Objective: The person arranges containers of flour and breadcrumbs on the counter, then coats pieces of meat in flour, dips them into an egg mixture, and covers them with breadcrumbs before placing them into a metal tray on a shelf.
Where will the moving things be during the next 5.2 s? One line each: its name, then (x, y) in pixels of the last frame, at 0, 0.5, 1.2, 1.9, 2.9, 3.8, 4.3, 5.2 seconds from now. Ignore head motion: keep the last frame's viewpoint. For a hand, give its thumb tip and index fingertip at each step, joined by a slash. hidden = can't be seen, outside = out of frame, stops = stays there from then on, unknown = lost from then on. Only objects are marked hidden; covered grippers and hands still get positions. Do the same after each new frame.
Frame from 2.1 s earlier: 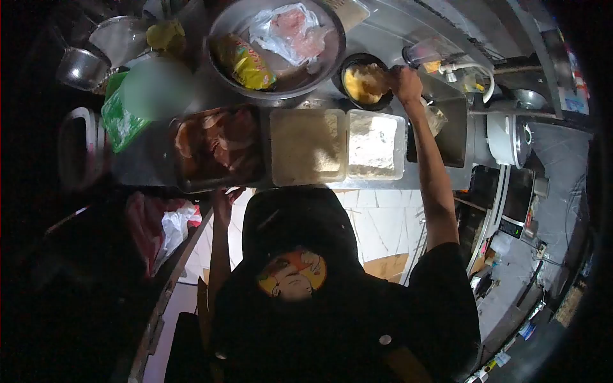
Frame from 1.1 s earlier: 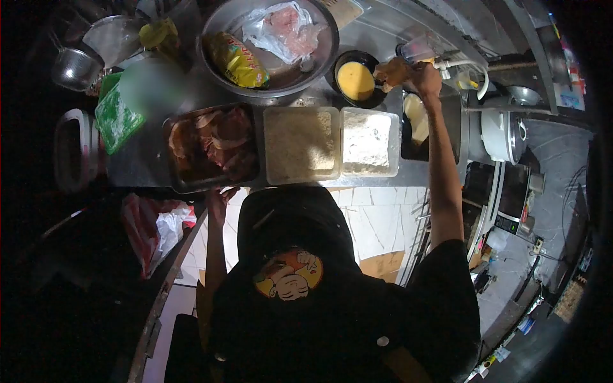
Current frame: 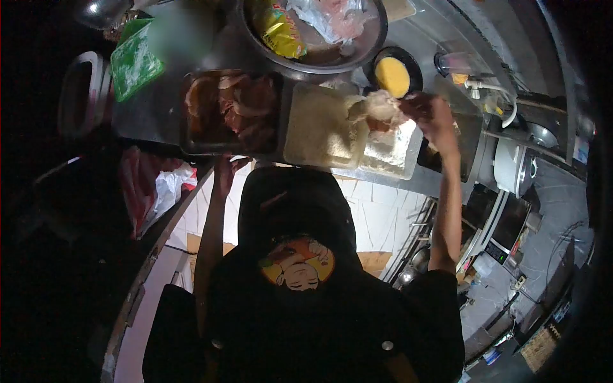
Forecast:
flat meat cutlet: (381, 112) (324, 127) (316, 125) (316, 129) (322, 127) stops
right hand: (408, 110)/(409, 103) (335, 141)/(340, 132) (325, 134)/(330, 108) (308, 145)/(309, 128) (333, 108)/(343, 102) (309, 111)/(319, 109) (327, 108)/(335, 110) (315, 130)/(321, 127)

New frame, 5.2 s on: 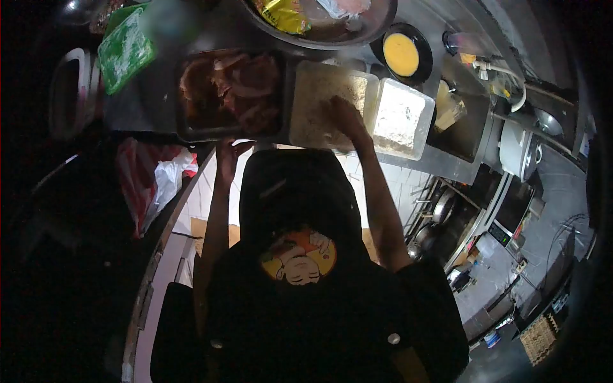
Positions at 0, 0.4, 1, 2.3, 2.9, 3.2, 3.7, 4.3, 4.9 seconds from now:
flat meat cutlet: (330, 109) (331, 105) (328, 109) (362, 111) (384, 96) (387, 99) (395, 113) (429, 127) (557, 192)
right hand: (322, 110)/(328, 106) (333, 94)/(342, 93) (331, 122)/(336, 104) (387, 119)/(384, 108) (402, 122)/(407, 117) (409, 124)/(411, 122) (412, 133)/(418, 127) (448, 148)/(457, 146) (571, 209)/(583, 186)

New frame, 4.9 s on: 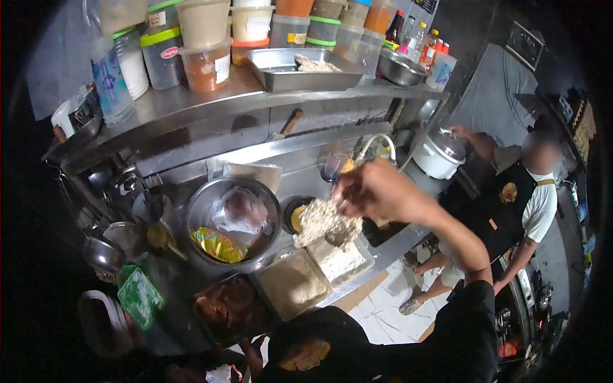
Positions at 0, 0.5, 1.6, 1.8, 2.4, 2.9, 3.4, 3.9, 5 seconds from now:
flat meat cutlet: (326, 225) (346, 33) (315, 69) (318, 66) hidden hidden hidden hidden hidden
round fat-rimmed meat slice: (238, 299) (238, 299) (238, 299) (238, 299) (238, 299) (238, 299) (233, 302) (232, 302) (335, 253)
right hand: (352, 208)/(344, 194) (368, 11)/outside (322, 60)/(316, 55) (318, 58)/(324, 58) unknown

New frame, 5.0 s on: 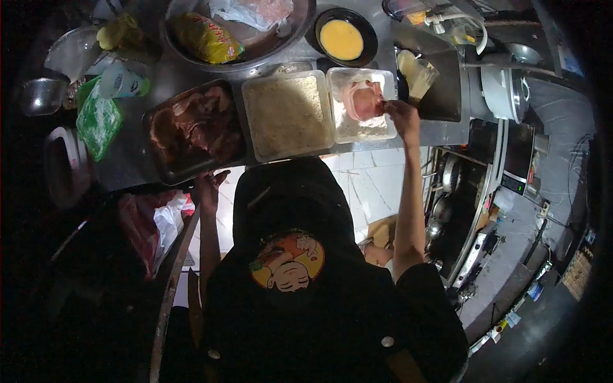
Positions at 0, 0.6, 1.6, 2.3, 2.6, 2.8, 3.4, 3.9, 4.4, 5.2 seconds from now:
round fat-rimmed meat slice: (363, 101) (353, 100) (367, 96) (350, 105) (352, 104) (352, 104) (354, 103) (356, 100) (364, 98) (363, 98)
right hand: (387, 107)/(389, 103) (338, 97)/(342, 94) (381, 101)/(384, 97) (348, 96)/(345, 94) (357, 87)/(355, 90) (361, 91)/(359, 94) (350, 116)/(355, 109) (362, 112)/(363, 105) (388, 102)/(390, 95) (354, 89)/(355, 87)

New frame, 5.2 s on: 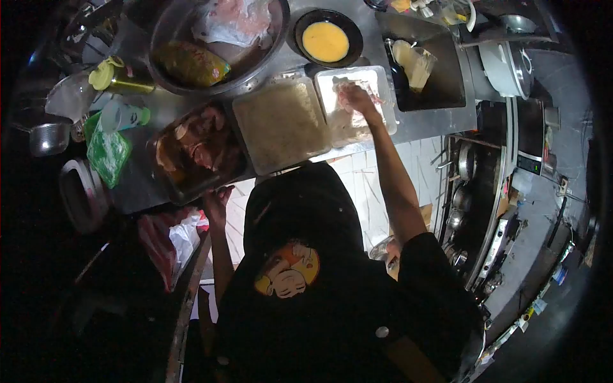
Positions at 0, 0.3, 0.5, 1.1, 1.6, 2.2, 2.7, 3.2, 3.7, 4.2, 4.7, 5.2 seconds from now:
round fat-rimmed meat slice: (356, 98) (354, 98) (353, 97) (351, 101) (365, 98) (340, 111) (344, 106) (348, 98) (348, 88) (355, 98) (347, 100) (349, 102)
right hand: (346, 90)/(348, 87) (363, 95)/(367, 89) (366, 99)/(369, 89) (364, 104)/(377, 95) (365, 107)/(373, 93) (337, 109)/(337, 111) (341, 128)/(342, 116) (357, 115)/(356, 103) (370, 101)/(368, 93) (368, 83)/(369, 80) (352, 93)/(352, 86) (366, 101)/(368, 96)

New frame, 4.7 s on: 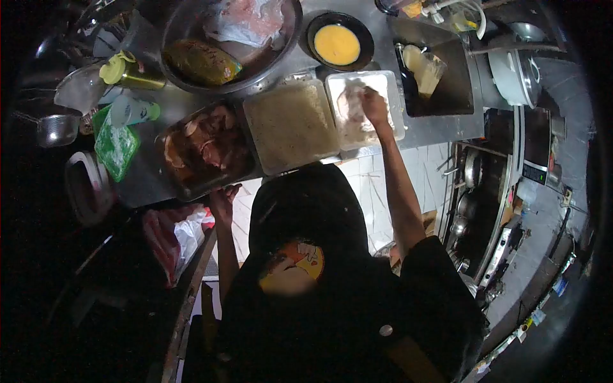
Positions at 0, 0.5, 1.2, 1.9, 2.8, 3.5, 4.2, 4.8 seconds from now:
round fat-rimmed meat slice: (356, 103) (358, 105) (381, 102) (355, 40) (335, 44) (347, 35) (361, 5) (365, 10)
right hand: (361, 97)/(362, 90) (376, 106)/(378, 101) (398, 103)/(400, 96) (367, 34)/(370, 34) (341, 44)/(351, 46) (361, 25)/(369, 24) outside outside

